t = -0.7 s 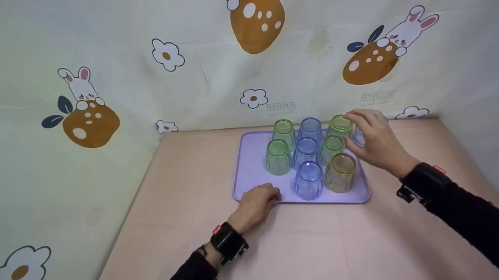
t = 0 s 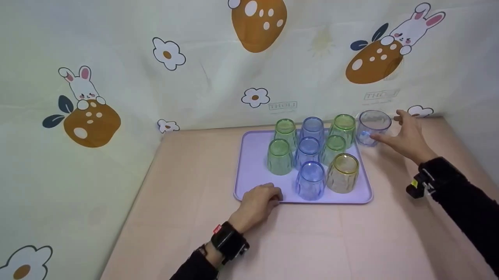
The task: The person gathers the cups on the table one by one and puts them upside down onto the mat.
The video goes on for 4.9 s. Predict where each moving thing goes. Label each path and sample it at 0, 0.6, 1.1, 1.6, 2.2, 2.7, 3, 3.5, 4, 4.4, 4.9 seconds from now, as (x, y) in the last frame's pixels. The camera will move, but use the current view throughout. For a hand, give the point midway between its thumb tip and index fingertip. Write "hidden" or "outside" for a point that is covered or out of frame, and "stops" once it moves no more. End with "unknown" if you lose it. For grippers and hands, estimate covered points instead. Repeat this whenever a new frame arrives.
clear blue glass cup: (373, 128) (372, 127) (373, 129) (377, 128) (381, 124) (372, 97) (328, 111) (284, 138) (278, 151) (280, 152) (274, 171)
left hand: (276, 204) (277, 203) (277, 204) (277, 204) (262, 204) (248, 204) stops
right hand: (382, 124) (371, 128) (372, 130) (377, 128) (382, 125) (371, 103) (333, 115) (288, 148) (278, 156) (280, 160) (268, 170)

